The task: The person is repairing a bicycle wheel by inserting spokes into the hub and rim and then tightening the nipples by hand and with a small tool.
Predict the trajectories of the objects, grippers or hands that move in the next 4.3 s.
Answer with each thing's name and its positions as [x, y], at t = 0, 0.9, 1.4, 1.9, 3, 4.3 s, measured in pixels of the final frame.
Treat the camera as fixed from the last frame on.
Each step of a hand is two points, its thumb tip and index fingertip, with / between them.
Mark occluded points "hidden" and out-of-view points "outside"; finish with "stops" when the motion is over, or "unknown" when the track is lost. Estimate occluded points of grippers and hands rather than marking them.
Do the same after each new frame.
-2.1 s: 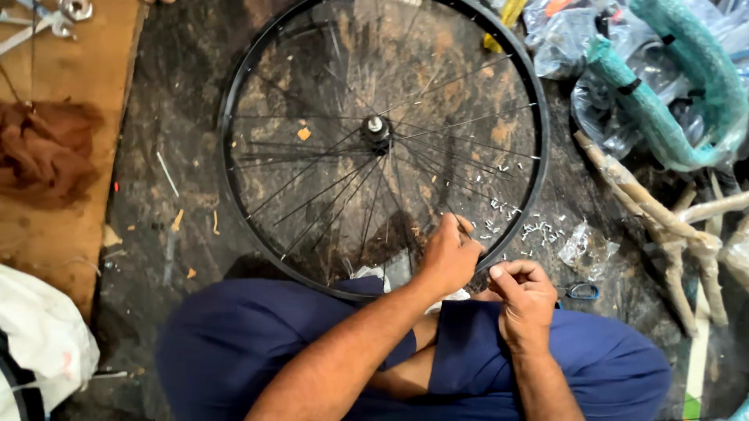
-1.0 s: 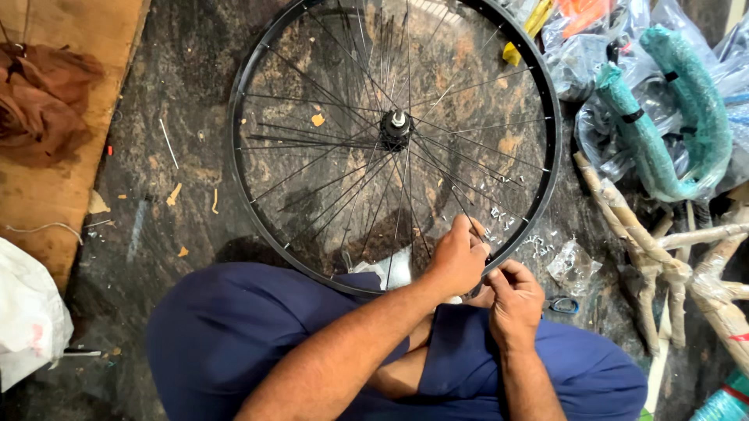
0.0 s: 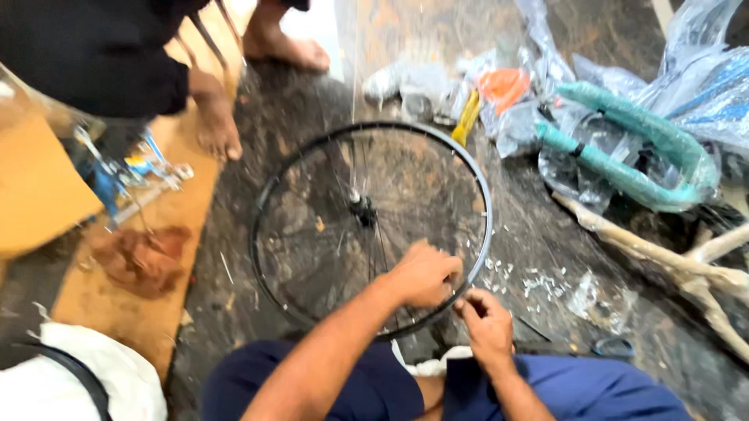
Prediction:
black spoked bicycle wheel: [371, 227] [392, 225] [392, 228] [395, 226] [401, 233] [421, 240]
left hand: [453, 283]/[449, 267] [456, 283]/[462, 269] [456, 284]/[460, 270] [455, 283]/[462, 268] [435, 307]/[438, 298] [436, 175]/[387, 155]
right hand: [462, 303]/[461, 298] [463, 296]/[465, 290] [464, 298]/[466, 290] [464, 299]/[466, 293] [466, 297]/[471, 282] [425, 237]/[426, 226]

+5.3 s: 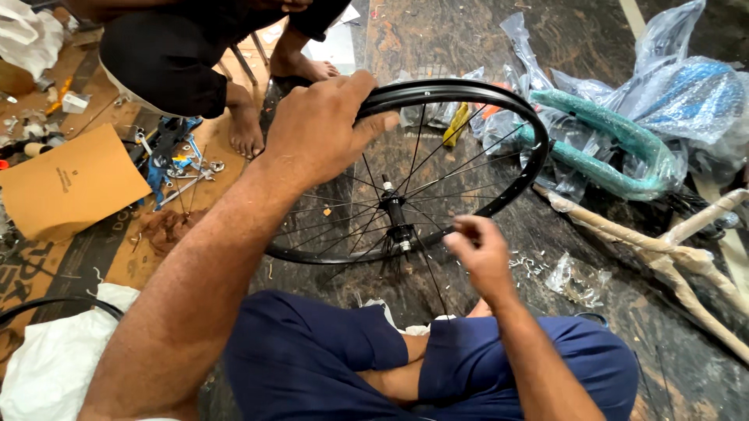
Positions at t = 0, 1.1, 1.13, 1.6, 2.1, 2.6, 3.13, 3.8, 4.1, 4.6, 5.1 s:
black spoked bicycle wheel: [396, 187] [388, 167] [385, 166] [368, 184] [374, 207] [376, 199] [372, 207] stops
left hand: [399, 117]/[367, 96] [385, 191]/[386, 162] [384, 183]/[387, 158] [360, 179]/[369, 167] [369, 182]/[372, 182] [358, 183]/[368, 156] [378, 236]/[349, 206] [362, 232]/[359, 215] [367, 228]/[359, 215] stops
right hand: [453, 241]/[462, 223] [424, 225]/[430, 215] [425, 224]/[431, 214] [434, 236]/[430, 222] [400, 261]/[412, 263] [382, 286]/[395, 272] [387, 246]/[392, 243] [379, 227]/[376, 228] [376, 228]/[375, 231] [371, 243]/[376, 236] [371, 245]/[374, 240]

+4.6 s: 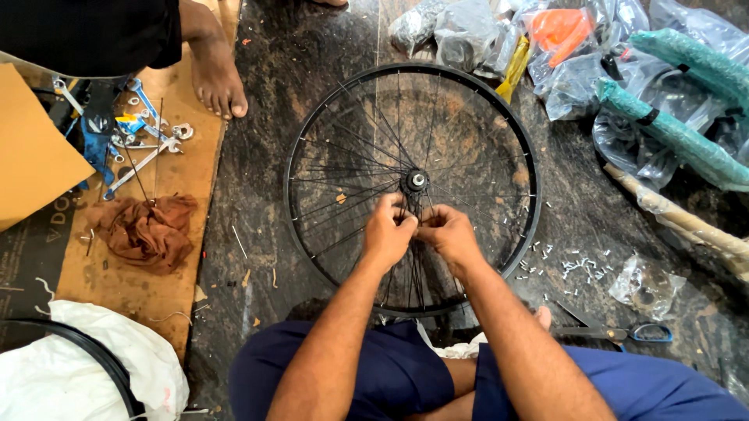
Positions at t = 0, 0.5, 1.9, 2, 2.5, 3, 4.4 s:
black spoked bicycle wheel: [413, 188] [411, 188] [412, 190] [414, 187] [418, 184] [408, 182] [375, 173]
left hand: [413, 218]/[400, 195] [416, 219]/[399, 193] [411, 212]/[381, 185] [404, 217]/[375, 187] [420, 231]/[427, 236] [435, 238]/[421, 234] [441, 258]/[434, 255]
right hand: [416, 231]/[422, 222] [415, 232]/[419, 225] [462, 286]/[454, 283] [467, 291]/[457, 287] [438, 310]/[434, 305] [486, 275]/[503, 270] [490, 239]/[506, 227]

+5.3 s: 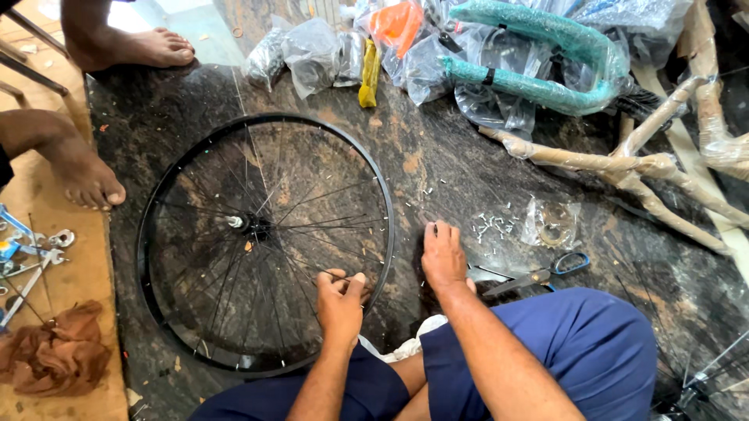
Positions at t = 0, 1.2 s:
right hand: [434, 245]/[431, 225] [397, 296]/[395, 288]

